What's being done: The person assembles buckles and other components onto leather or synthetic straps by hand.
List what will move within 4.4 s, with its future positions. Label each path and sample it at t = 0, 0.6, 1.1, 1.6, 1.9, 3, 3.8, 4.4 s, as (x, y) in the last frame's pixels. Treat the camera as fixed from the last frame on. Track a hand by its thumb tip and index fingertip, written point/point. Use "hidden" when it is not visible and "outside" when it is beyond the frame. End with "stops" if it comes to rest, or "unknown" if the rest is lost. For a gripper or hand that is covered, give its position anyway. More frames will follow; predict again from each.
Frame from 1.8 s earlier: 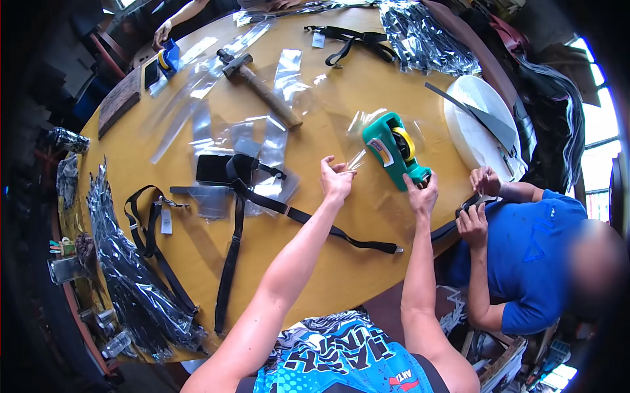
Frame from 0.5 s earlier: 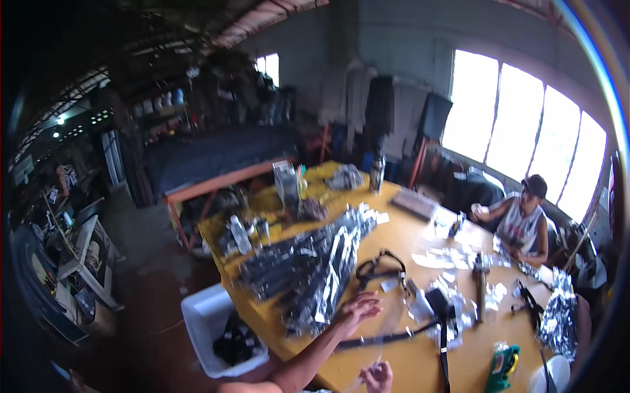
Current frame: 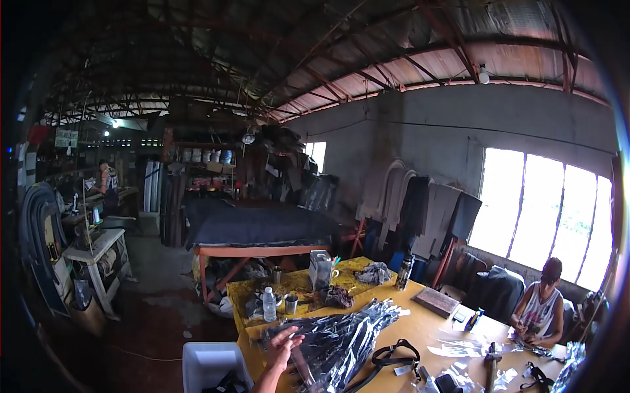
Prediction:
long clear plastic sleeve: outside (356, 392) outside outside outside outside outside outside

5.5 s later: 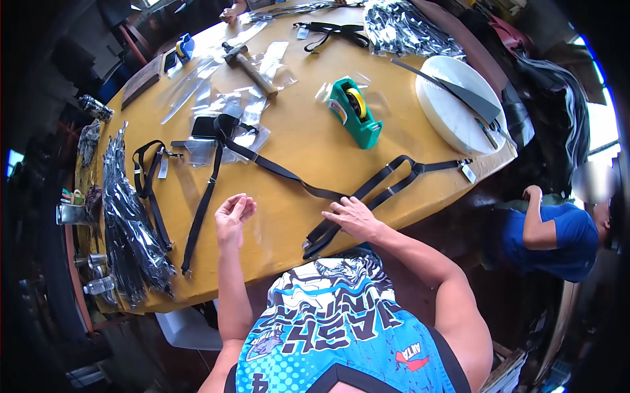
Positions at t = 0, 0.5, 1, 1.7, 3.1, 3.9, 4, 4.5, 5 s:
black Y-shaped suspenders with metal clips: (255, 157) (255, 157) (255, 157) (255, 157) (255, 157) (255, 157) (255, 157) (263, 160) (268, 159)
long clear plastic sleeve: (259, 228) (268, 231) (299, 230) (316, 203) (363, 245) (365, 250) (370, 253) (397, 243) (403, 237)
black suspenders with white tag: (386, 183) (402, 159) (406, 147) (397, 150) stops
left hand: (242, 198)/(245, 196) (253, 204)/(256, 201) (293, 199)/(295, 196) (294, 113)/(296, 110) (315, 220)/(318, 219) (344, 223)/(346, 222) (351, 220)/(353, 219) (347, 202)/(345, 221) (344, 202)/(351, 203)
right hand: (342, 225)/(327, 214) (380, 160)/(376, 150) (401, 109)/(401, 117) (373, 205)/(369, 201) (352, 202)/(356, 189) (353, 218)/(353, 215) (364, 215)/(358, 224) (381, 217)/(380, 219) (378, 215)/(379, 219)

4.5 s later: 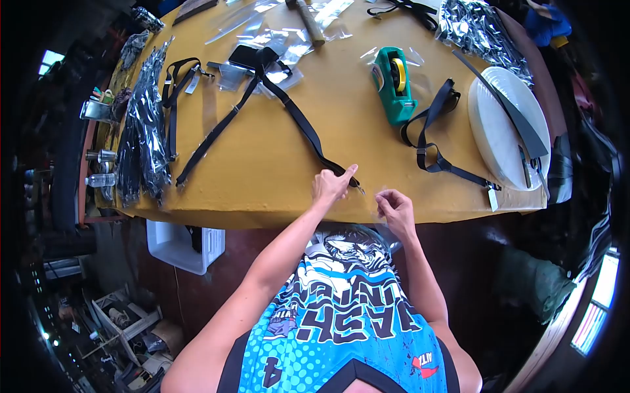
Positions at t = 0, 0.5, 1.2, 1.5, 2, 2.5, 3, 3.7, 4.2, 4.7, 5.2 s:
long clear plastic sleeve: (384, 231) (393, 228) (372, 216) (395, 228) (368, 235) (379, 252) (354, 246) (353, 228) (341, 223) (336, 222) (337, 219)
left hand: (353, 168)/(344, 187) (347, 166)/(354, 170) (360, 186)/(355, 182) (354, 194)/(353, 189) (335, 190)/(338, 191) (338, 196)/(340, 195) (335, 196)/(337, 200) (332, 193)/(336, 199) (326, 196)/(329, 196) (333, 204)/(324, 186) (332, 200)/(325, 183)
right hand: (378, 196)/(378, 199) (377, 193)/(376, 198) (364, 187)/(371, 189) (360, 191)/(360, 190) (356, 212)/(356, 217) (344, 223)/(344, 228) (342, 215)/(344, 223) (332, 192)/(334, 192) (336, 189)/(338, 188) (333, 184)/(336, 182) (337, 185)/(343, 180)

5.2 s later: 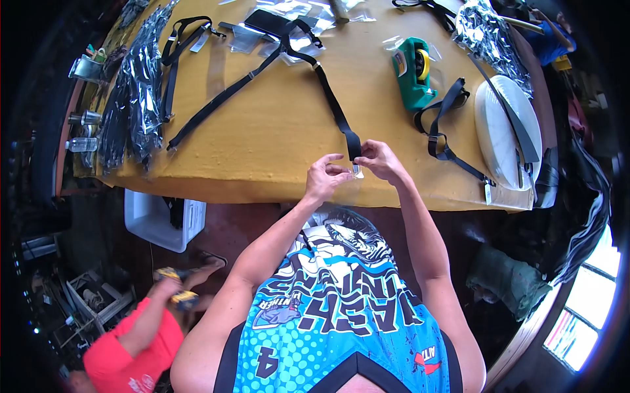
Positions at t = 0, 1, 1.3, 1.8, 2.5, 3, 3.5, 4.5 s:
long clear plastic sleeve: (351, 195) (349, 198) (350, 197) (350, 196) (353, 198) (353, 196) (356, 191) (365, 183)
left hand: (350, 174)/(341, 156) (347, 160)/(344, 159) (350, 167)/(345, 161) (358, 178)/(346, 154) (358, 177)/(348, 153) (356, 173)/(348, 154) (359, 165)/(354, 157) (363, 146)/(361, 141)
right hand: (356, 160)/(360, 155) (356, 161)/(359, 157) (360, 160)/(362, 156) (362, 156)/(364, 153) (364, 155)/(367, 151) (363, 156)/(367, 152) (359, 159)/(363, 158) (357, 134)/(361, 137)

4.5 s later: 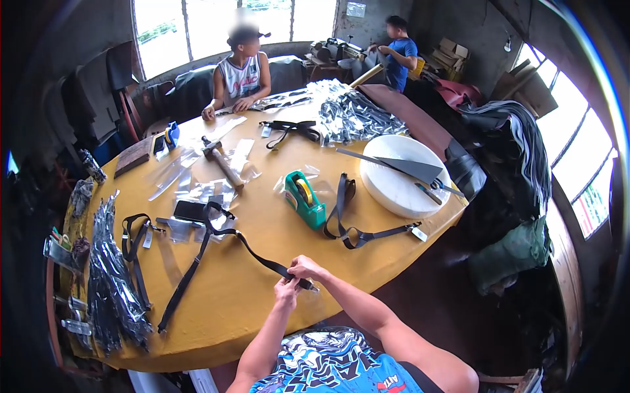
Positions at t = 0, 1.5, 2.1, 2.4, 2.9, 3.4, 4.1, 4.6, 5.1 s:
long clear plastic sleeve: (315, 300) (321, 297) (315, 292) (309, 290) (303, 284) (301, 280) (287, 277) stops
left hand: (297, 276)/(295, 273) (295, 270)/(301, 272) (302, 275)/(306, 276) (297, 272)/(302, 271) (273, 257)/(280, 253) (269, 252)/(273, 249) (249, 247)/(253, 244) (249, 246)/(251, 246) (266, 258)/(258, 257)
right hand: (288, 270)/(293, 270) (301, 274)/(302, 279) (264, 261)/(271, 256) (263, 247)/(271, 251) (265, 250)/(272, 252) (263, 247)/(269, 249) (232, 238)/(239, 237) stops

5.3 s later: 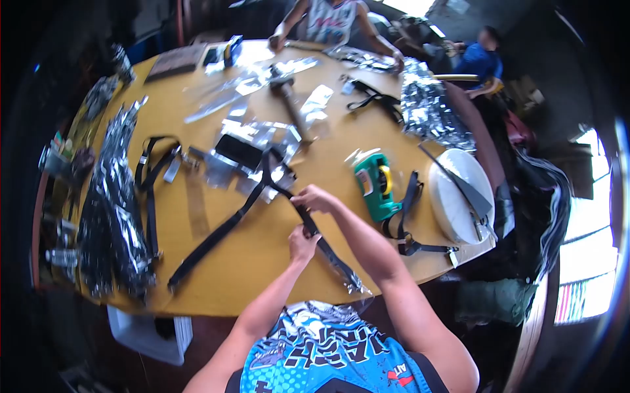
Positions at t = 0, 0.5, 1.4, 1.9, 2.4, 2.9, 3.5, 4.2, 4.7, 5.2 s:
long clear plastic sleeve: (341, 267) (339, 266) (330, 259) (323, 257) (326, 253) (325, 254) (326, 253) (324, 253) (330, 259) (331, 260)
left hand: (320, 235)/(311, 232) (317, 229)/(308, 219) (302, 217)/(295, 214) (298, 215)/(292, 213) (299, 221)/(296, 214) (300, 222)/(295, 213) (301, 223)/(296, 213) (301, 219)/(293, 213) (302, 218)/(294, 214) (300, 212)/(293, 207)

